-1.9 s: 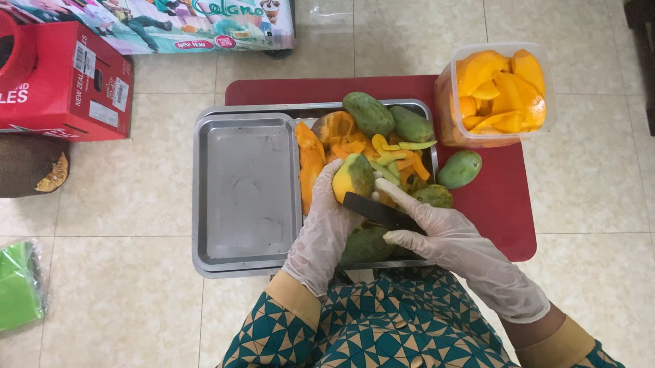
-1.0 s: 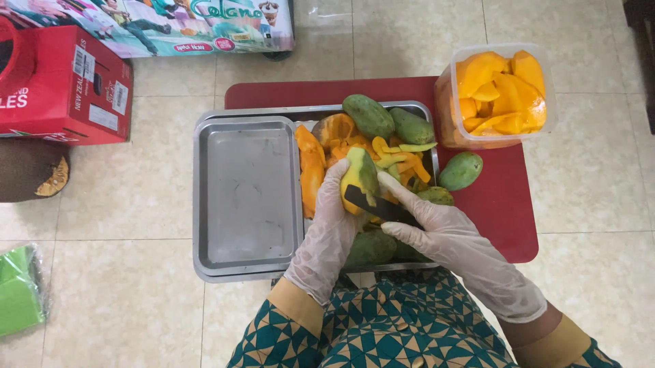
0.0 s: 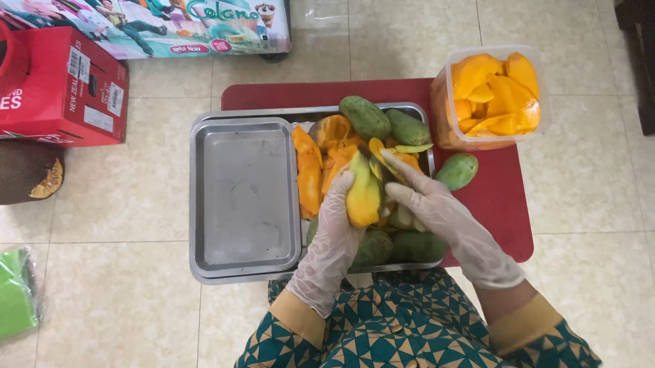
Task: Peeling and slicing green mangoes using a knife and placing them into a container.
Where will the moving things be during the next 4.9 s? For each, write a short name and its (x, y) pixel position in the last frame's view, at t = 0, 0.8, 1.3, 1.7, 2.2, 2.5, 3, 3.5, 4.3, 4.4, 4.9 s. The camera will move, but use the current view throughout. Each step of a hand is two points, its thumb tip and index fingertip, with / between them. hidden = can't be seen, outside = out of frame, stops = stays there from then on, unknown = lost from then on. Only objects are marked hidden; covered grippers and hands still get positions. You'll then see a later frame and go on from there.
mango with yellow flesh: (364, 190) (365, 190) (373, 213) (359, 197) (353, 183) (356, 186) (354, 180) (359, 182) (360, 203) (367, 214) (358, 200)
dark-bladed knife: (394, 184) (393, 190) (404, 199) (412, 206) (396, 224) (396, 221) (396, 212) (394, 195) (395, 184) (416, 216) (422, 216)
wide green mango peel strip: hidden hidden hidden hidden (383, 218) (380, 215) (382, 206) (383, 189) (378, 193) (386, 184) (388, 183)
left hand: (351, 171)/(354, 161) (350, 173)/(350, 155) (364, 192)/(379, 184) (353, 177)/(365, 172) (347, 164)/(356, 165) (349, 167)/(355, 167) (344, 164)/(343, 155) (351, 163)/(351, 151) (362, 183)/(371, 177) (368, 191)/(378, 185) (351, 186)/(360, 172)
right hand: (390, 189)/(385, 158) (379, 203)/(381, 173) (380, 174)/(368, 160) (397, 185)/(390, 174) (375, 236)/(379, 182) (398, 231)/(382, 186) (378, 212)/(380, 173) (382, 207)/(380, 173) (386, 192)/(379, 165) (390, 193)/(381, 172) (411, 195)/(403, 183)

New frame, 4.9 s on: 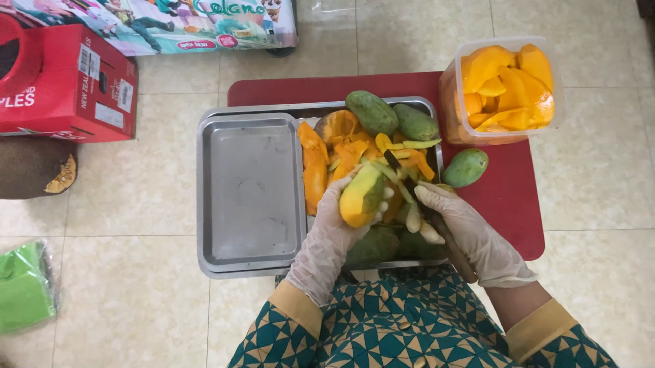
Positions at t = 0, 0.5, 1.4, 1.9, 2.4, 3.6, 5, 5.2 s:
mango with yellow flesh: (363, 195) (358, 182) (360, 178) (366, 195) (378, 206) (363, 197) (358, 206) (351, 202)
dark-bladed knife: (428, 212) (398, 223) (398, 208) (392, 185) (416, 201) (392, 202) (429, 213) (438, 222)
wide green mango peel strip: (393, 178) (388, 164) stops
left hand: (356, 181)/(366, 167) (351, 161)/(359, 164) (352, 160)/(349, 149) (357, 168)/(354, 157) (370, 182)/(377, 169) (354, 172)/(363, 169) (352, 180)/(380, 188) (335, 179)/(370, 186)
right hand: (417, 190)/(409, 178) (380, 239)/(382, 183) (383, 218)/(382, 170) (384, 197)/(381, 164) (400, 182)/(389, 160) (375, 210)/(379, 175) (418, 195)/(405, 176) (425, 196)/(407, 202)

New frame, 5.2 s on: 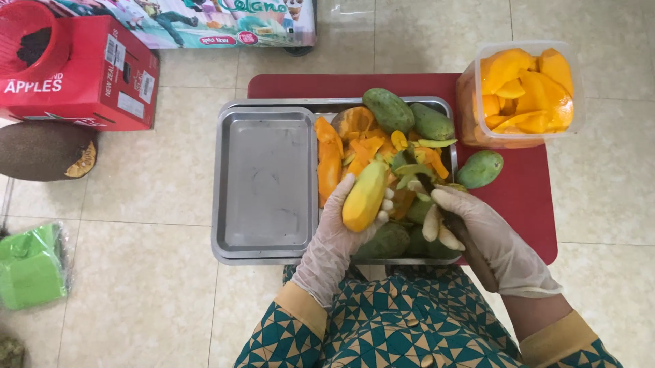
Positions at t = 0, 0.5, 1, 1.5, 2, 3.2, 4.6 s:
mango with yellow flesh: (364, 196) (358, 188) (354, 192) (355, 196) (356, 206) (311, 225) (286, 220)
dark-bladed knife: (450, 220) (435, 229) (381, 239) (379, 241) (375, 238) (337, 228) (301, 206)
left hand: (349, 173)/(383, 181) (340, 169)/(367, 173) (338, 169)/(356, 174) (335, 203)/(353, 194) (333, 178)/(349, 159) (280, 195)/(307, 180) (268, 206)/(285, 193)
right hand: (438, 194)/(419, 199) (425, 216)/(413, 185) (375, 255)/(374, 199) (372, 252)/(371, 193) (356, 251)/(360, 185) (322, 256)/(315, 198) (281, 235)/(275, 189)

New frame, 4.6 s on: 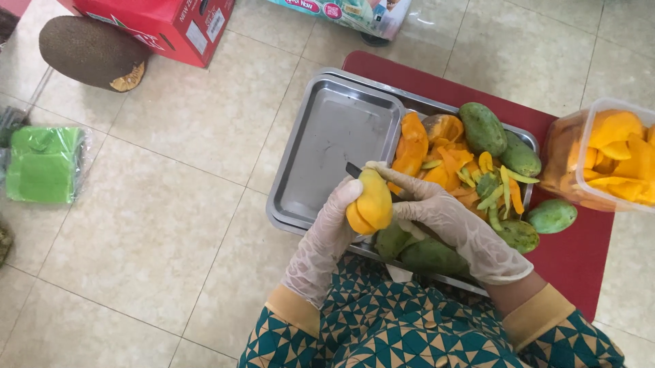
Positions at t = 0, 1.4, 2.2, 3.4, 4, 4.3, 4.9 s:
mango with yellow flesh: (369, 202) (328, 194) (352, 185) (351, 207) (333, 213) (329, 204) (343, 184)
dark-bladed knife: (399, 193) (398, 222) (387, 232) (381, 199) (383, 207) (394, 215) (398, 239)
left hand: (358, 183)/(374, 175) (318, 171)/(330, 157) (334, 162)/(343, 145) (343, 173)/(364, 169) (323, 187)/(330, 178) (318, 180)/(339, 163) (329, 161)/(343, 135)
right hand: (375, 215)/(372, 168) (367, 218)/(359, 184) (372, 241)/(378, 192) (369, 211)/(365, 177) (364, 171)/(369, 213) (386, 205)/(369, 184) (385, 251)/(384, 198)

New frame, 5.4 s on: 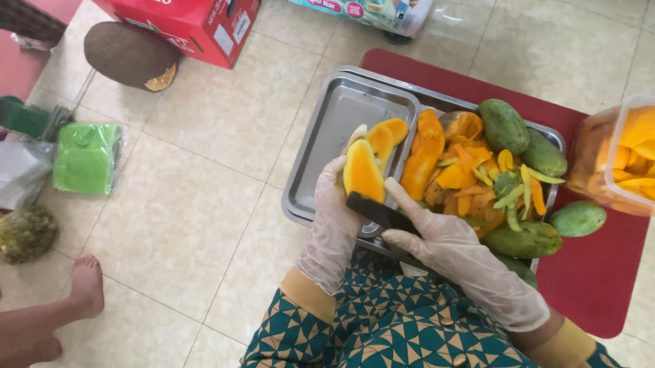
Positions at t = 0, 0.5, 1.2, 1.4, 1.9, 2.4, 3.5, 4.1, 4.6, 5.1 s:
mango with yellow flesh: (363, 174) (366, 184) (383, 212) (382, 214) (385, 212) (374, 191) (394, 157) (403, 175) (405, 188) (408, 193)
dark-bladed knife: (397, 222) (394, 207) (401, 202) (410, 197) (431, 184) hidden (405, 201) (410, 213) (419, 216) (425, 205)
left hand: (351, 154)/(361, 133) (357, 153)/(371, 148) (375, 179)/(387, 176) (380, 184)/(391, 180) (385, 182)/(396, 177) (369, 165)/(386, 160) (397, 125)/(407, 127) (405, 143)/(424, 134) (409, 155)/(423, 139) (382, 147)/(421, 143)
right hand: (390, 234)/(392, 186) (386, 218)/(393, 168) (395, 213)/(398, 164) (397, 208)/(396, 160) (430, 193)/(414, 169) (505, 278)/(439, 187) (394, 223)/(409, 151) (401, 234)/(408, 163) (408, 237)/(410, 171) (406, 224)/(412, 160)

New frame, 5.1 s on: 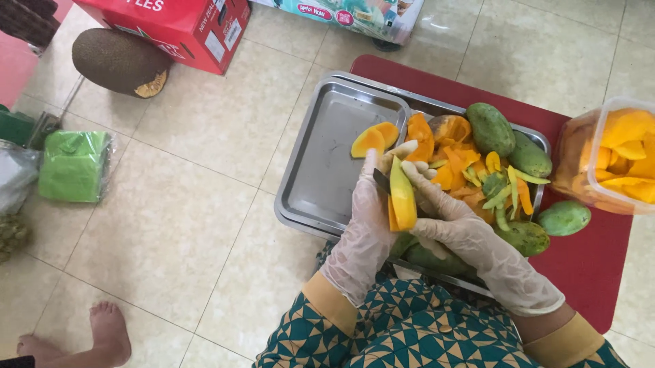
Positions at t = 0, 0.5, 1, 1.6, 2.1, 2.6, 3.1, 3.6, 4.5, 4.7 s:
mango with yellow flesh: (401, 196) (384, 197) (386, 198) (366, 202) (370, 208) (372, 208) (344, 200) (323, 184) (359, 178) (364, 185)
dark-bladed knife: (418, 208) (402, 205) (402, 199) (388, 191) (392, 205) (392, 191) (408, 171) (422, 187) (400, 236) (401, 236)
left hand: (375, 151)/(413, 147) (367, 150)/(405, 154) (347, 155)/(399, 148) (375, 167)/(381, 155) (381, 203)/(381, 191) (378, 205)/(382, 194) (348, 182)/(357, 176) (311, 156)/(308, 146) (344, 138)/(360, 132) (350, 144)/(369, 141)
right hand: (400, 227)/(404, 163) (388, 224)/(390, 169) (386, 210)/(383, 161) (373, 207)/(374, 165) (387, 221)/(377, 169) (383, 211)/(374, 174) (399, 189)/(395, 144) (405, 191)/(409, 148) (387, 246)/(386, 192) (388, 244)/(387, 190)

